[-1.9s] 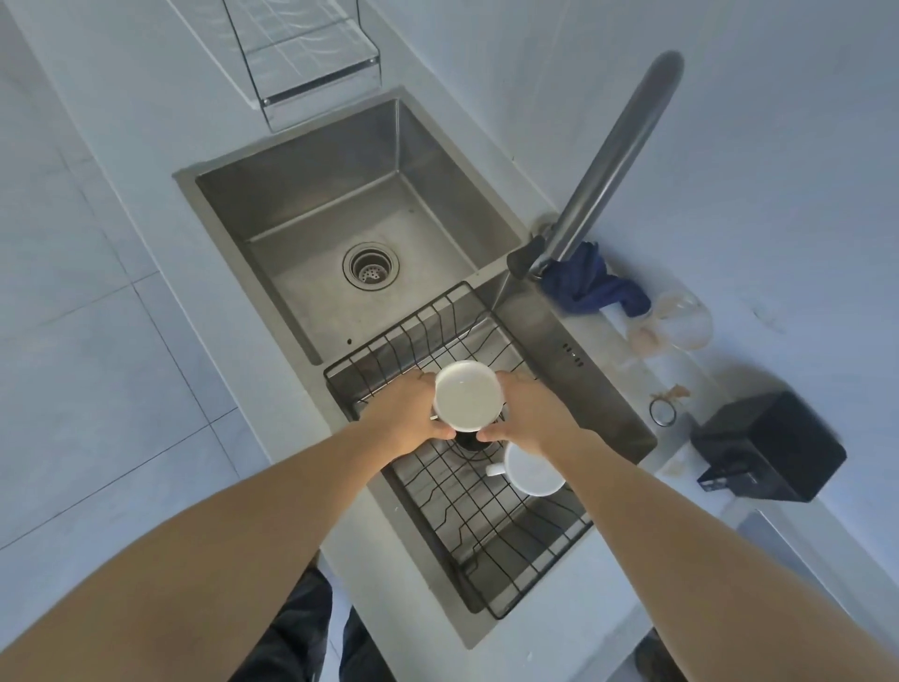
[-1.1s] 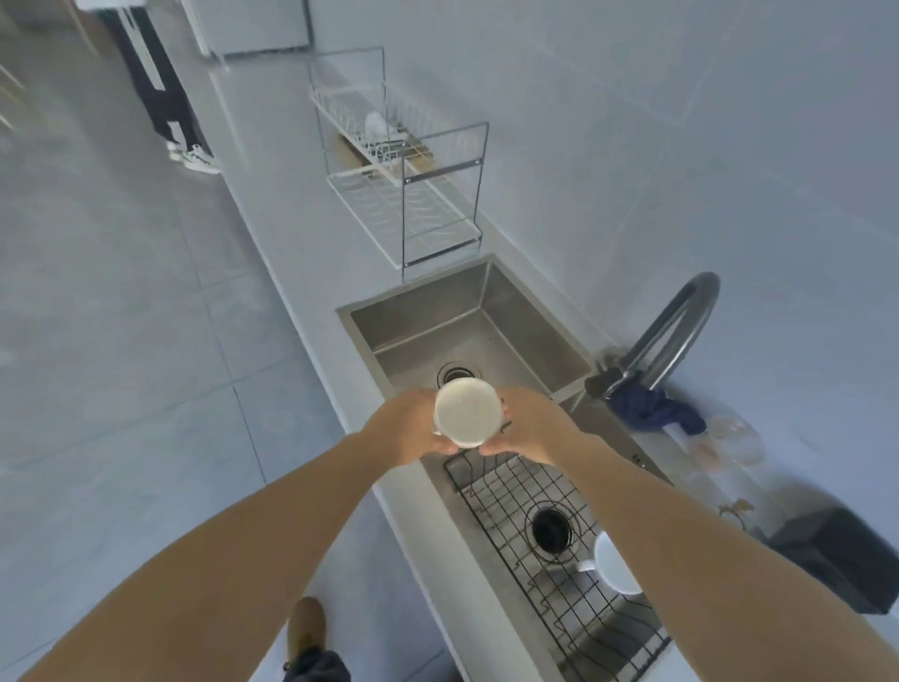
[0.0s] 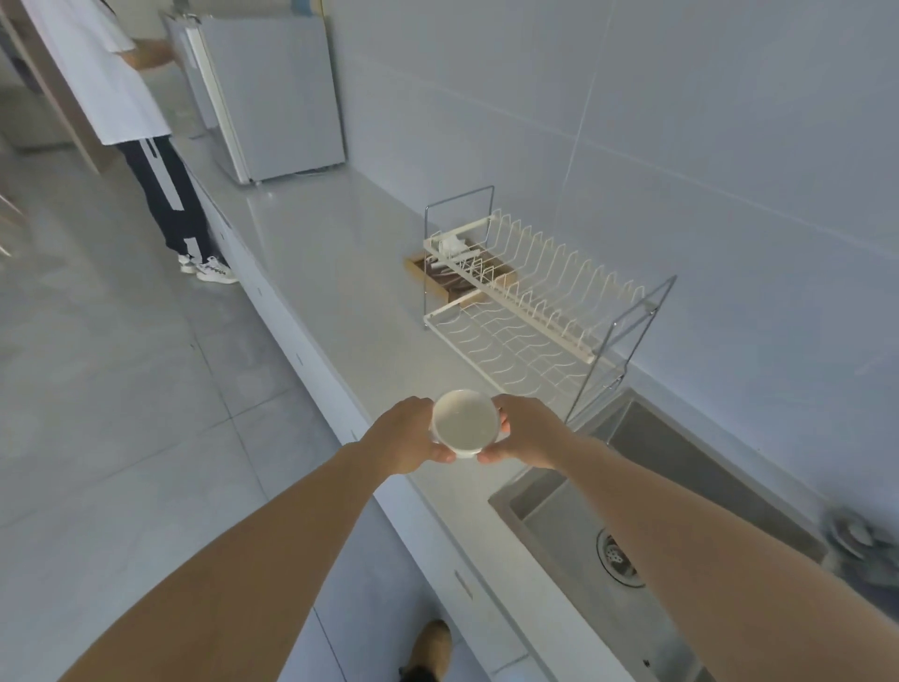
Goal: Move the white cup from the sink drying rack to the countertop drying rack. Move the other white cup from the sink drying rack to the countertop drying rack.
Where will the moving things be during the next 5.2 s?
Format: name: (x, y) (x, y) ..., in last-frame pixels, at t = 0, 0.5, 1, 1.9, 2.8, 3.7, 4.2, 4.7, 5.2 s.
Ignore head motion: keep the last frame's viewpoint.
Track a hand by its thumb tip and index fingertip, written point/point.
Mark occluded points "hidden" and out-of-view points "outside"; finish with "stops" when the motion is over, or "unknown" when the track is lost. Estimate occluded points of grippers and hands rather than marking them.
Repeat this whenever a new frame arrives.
wide cream-white cup: (465, 423) (462, 339) (479, 321) (487, 312) stops
left hand: (454, 456)/(439, 418) (448, 358)/(445, 333) (462, 334)/(475, 312) (468, 322)/(475, 309) (509, 447)/(536, 406) outside outside outside outside
right hand: (480, 462)/(485, 413) (468, 366)/(478, 338) (478, 343)/(491, 316) (483, 333)/(496, 318) (522, 467)/(574, 469) outside outside outside outside

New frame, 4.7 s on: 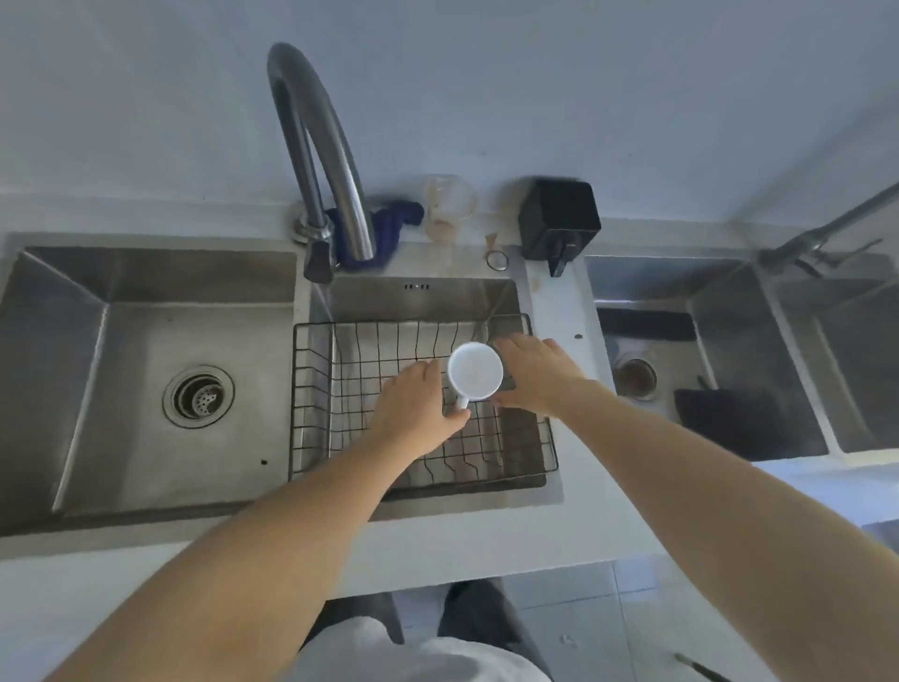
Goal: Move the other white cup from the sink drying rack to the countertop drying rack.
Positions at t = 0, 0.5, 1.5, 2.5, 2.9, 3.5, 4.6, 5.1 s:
small bright white cup: (475, 373) (474, 373) (438, 378) outside outside outside outside outside
left hand: (468, 410)/(437, 379) (484, 408)/(447, 389) (460, 408)/(413, 383) outside outside outside outside outside
right hand: (495, 399)/(497, 347) (498, 393)/(480, 345) (470, 397)/(442, 353) outside outside outside outside outside

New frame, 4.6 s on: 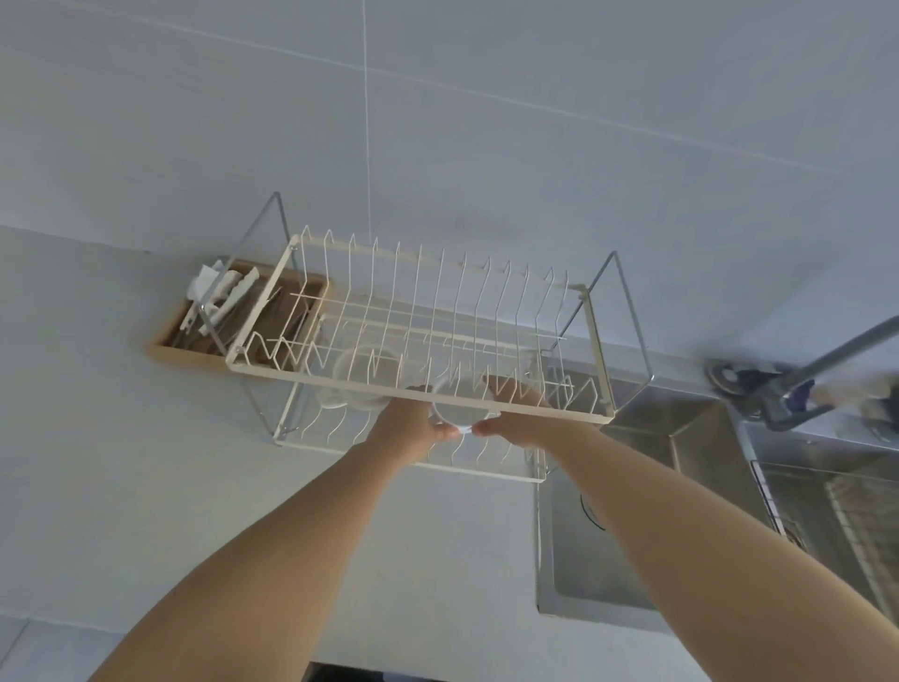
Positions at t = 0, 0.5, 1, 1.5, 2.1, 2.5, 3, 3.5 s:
wide cream-white cup: (365, 380) (365, 380) (365, 380) (365, 380) (373, 374) (380, 378) stops
left hand: (457, 430)/(441, 404) (455, 432)/(438, 403) (375, 427)/(363, 422) (336, 412)/(320, 402) (346, 402)/(334, 426) (373, 423)/(354, 445) (382, 420)/(364, 443) (379, 419)/(363, 439)
right hand: (479, 431)/(475, 392) (482, 426)/(483, 392) (465, 434)/(479, 425) (416, 424)/(433, 451) (433, 427)/(432, 451) (461, 431)/(460, 448) (458, 425)/(460, 440) (455, 426)/(460, 441)

